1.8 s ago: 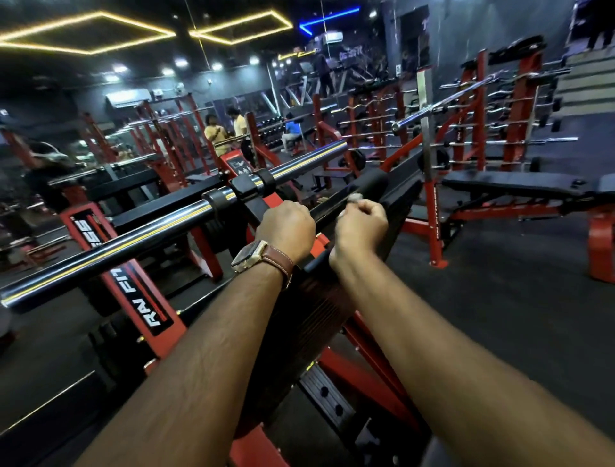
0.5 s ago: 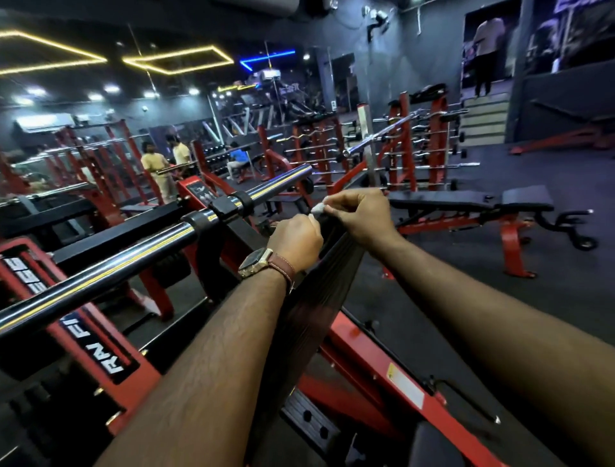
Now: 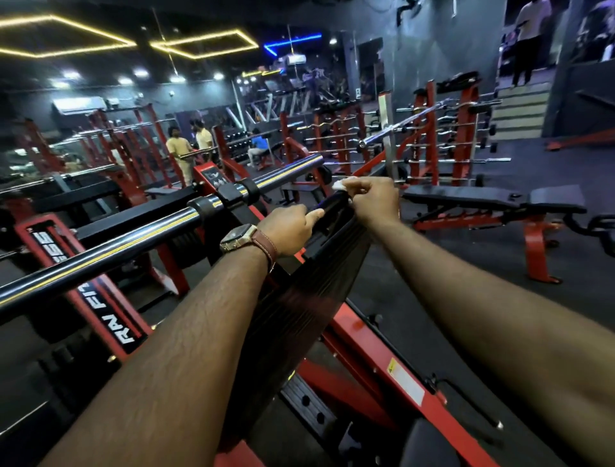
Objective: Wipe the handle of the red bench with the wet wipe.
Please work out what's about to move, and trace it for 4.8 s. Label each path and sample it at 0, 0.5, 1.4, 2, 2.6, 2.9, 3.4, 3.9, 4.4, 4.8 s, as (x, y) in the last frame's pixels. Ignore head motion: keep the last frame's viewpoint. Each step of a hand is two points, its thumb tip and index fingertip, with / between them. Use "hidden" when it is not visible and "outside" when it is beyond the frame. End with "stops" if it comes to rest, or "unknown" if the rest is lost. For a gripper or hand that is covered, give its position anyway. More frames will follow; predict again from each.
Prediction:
crumpled white wet wipe: (340, 185) (340, 185) (338, 220) (342, 216) (346, 213) (355, 205) (370, 186) (373, 191) (363, 191) (358, 182)
left hand: (319, 209)/(304, 227) (325, 217)/(304, 219) (338, 200)/(318, 213) (337, 199)/(319, 214) (339, 198)/(317, 216) (339, 199)/(318, 208) (347, 196)/(324, 202) (349, 195)/(326, 202) (349, 195)/(325, 199) (354, 193)/(335, 191)
right hand: (350, 195)/(340, 182) (345, 194)/(332, 189) (338, 222)/(347, 206) (344, 203)/(347, 196) (346, 215)/(358, 201) (352, 203)/(355, 197) (371, 185)/(365, 188) (367, 188)/(363, 198) (359, 194)/(362, 189) (355, 183)/(355, 184)

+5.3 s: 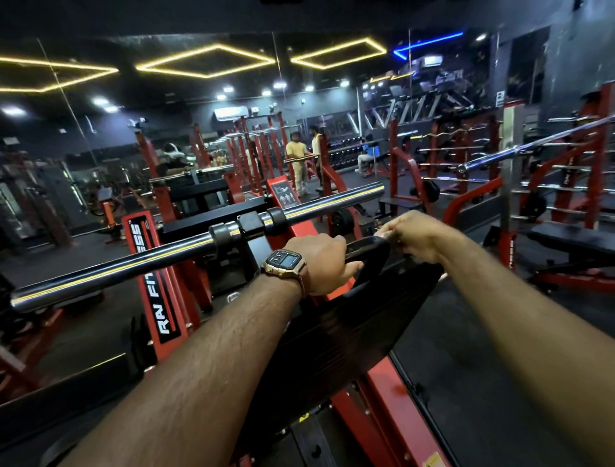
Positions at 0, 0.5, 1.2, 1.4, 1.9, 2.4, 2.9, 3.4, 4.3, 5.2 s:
crumpled white wet wipe: (381, 234) hidden hidden hidden (388, 265) (381, 239) (393, 247) (373, 229) (378, 232) (386, 338)
left hand: (362, 258)/(336, 256) (376, 258)/(344, 256) (351, 261)/(346, 251) (352, 261)/(346, 250) (352, 260)/(348, 251) (353, 260)/(348, 250) (353, 258)/(348, 251) (356, 265)/(341, 254) (312, 271)/(311, 266) (364, 339)/(365, 347)
right hand: (383, 241)/(375, 242) (378, 239)/(369, 245) (371, 268)/(368, 269) (383, 266)/(380, 270) (391, 259)/(377, 264) (393, 242)/(381, 250) (396, 249)/(391, 248) (392, 243)/(384, 233) (395, 246)/(383, 230) (400, 357)/(393, 340)

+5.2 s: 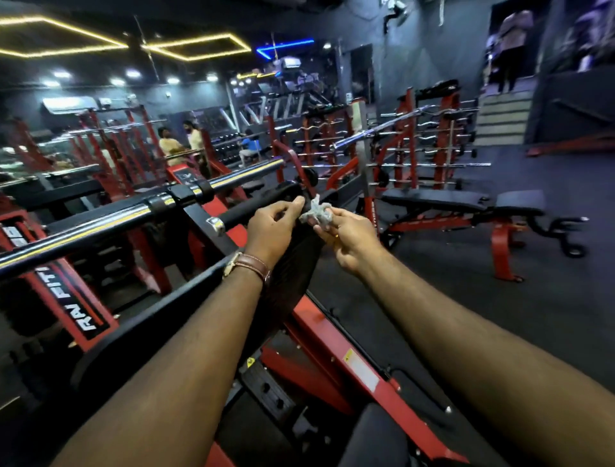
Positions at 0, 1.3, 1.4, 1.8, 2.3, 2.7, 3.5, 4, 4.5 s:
crumpled white wet wipe: (316, 212) hidden hidden hidden hidden hidden outside outside (591, 215)

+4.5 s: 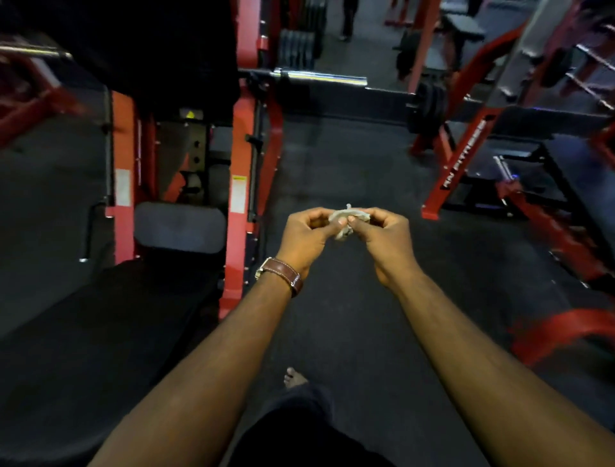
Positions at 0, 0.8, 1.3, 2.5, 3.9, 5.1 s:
crumpled white wet wipe: (347, 220) (274, 175) (257, 199) (257, 225) (261, 216) (263, 215)
left hand: (342, 224)/(341, 220) (275, 182)/(273, 177) (263, 203)/(258, 200) (264, 229)/(261, 225) (262, 228)/(263, 227) (264, 226)/(263, 222)
right hand: (348, 222)/(348, 216) (274, 176)/(281, 169) (261, 200)/(258, 194) (257, 222)/(256, 223) (260, 216)/(260, 217) (260, 213)/(257, 215)

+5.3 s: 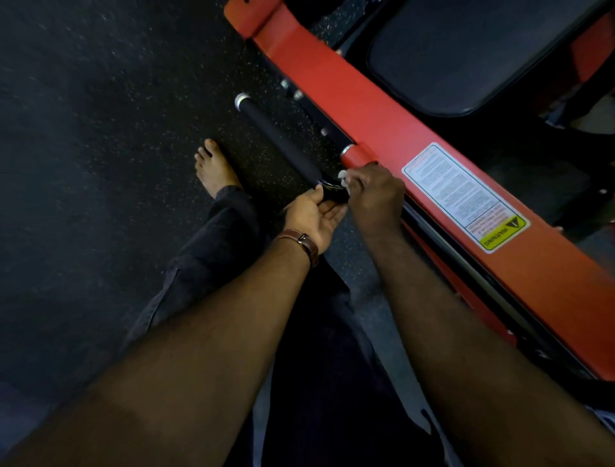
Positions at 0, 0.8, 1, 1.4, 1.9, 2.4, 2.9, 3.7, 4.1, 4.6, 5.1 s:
crumpled white wet wipe: (344, 179) (317, 165) (311, 161) (299, 155) (313, 158) (310, 159) (306, 159) (283, 156) (272, 155) (281, 130) (299, 144)
left hand: (315, 185)/(333, 189) (272, 175)/(318, 177) (266, 173)/(314, 178) (275, 176)/(318, 182) (268, 176)/(310, 186) (230, 169)/(238, 169) (318, 180)/(317, 180) (312, 176)/(313, 174) (310, 183)/(315, 177) (309, 168)/(304, 179) (307, 169)/(305, 176)
right hand: (351, 176)/(347, 169) (309, 192)/(310, 188) (302, 187)/(302, 182) (306, 155)/(310, 158) (312, 163)/(312, 162) (298, 192)/(304, 197) (306, 164)/(307, 159) (282, 155)/(282, 156) (271, 146)/(273, 143) (281, 134)/(289, 138) (298, 151)/(297, 157)

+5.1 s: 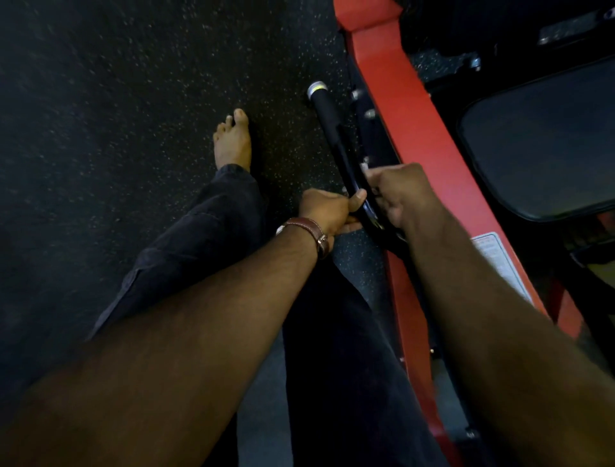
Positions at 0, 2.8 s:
left hand: (364, 198)/(360, 206) (251, 129)/(242, 113)
right hand: (360, 175)/(356, 180) (317, 106)/(315, 105)

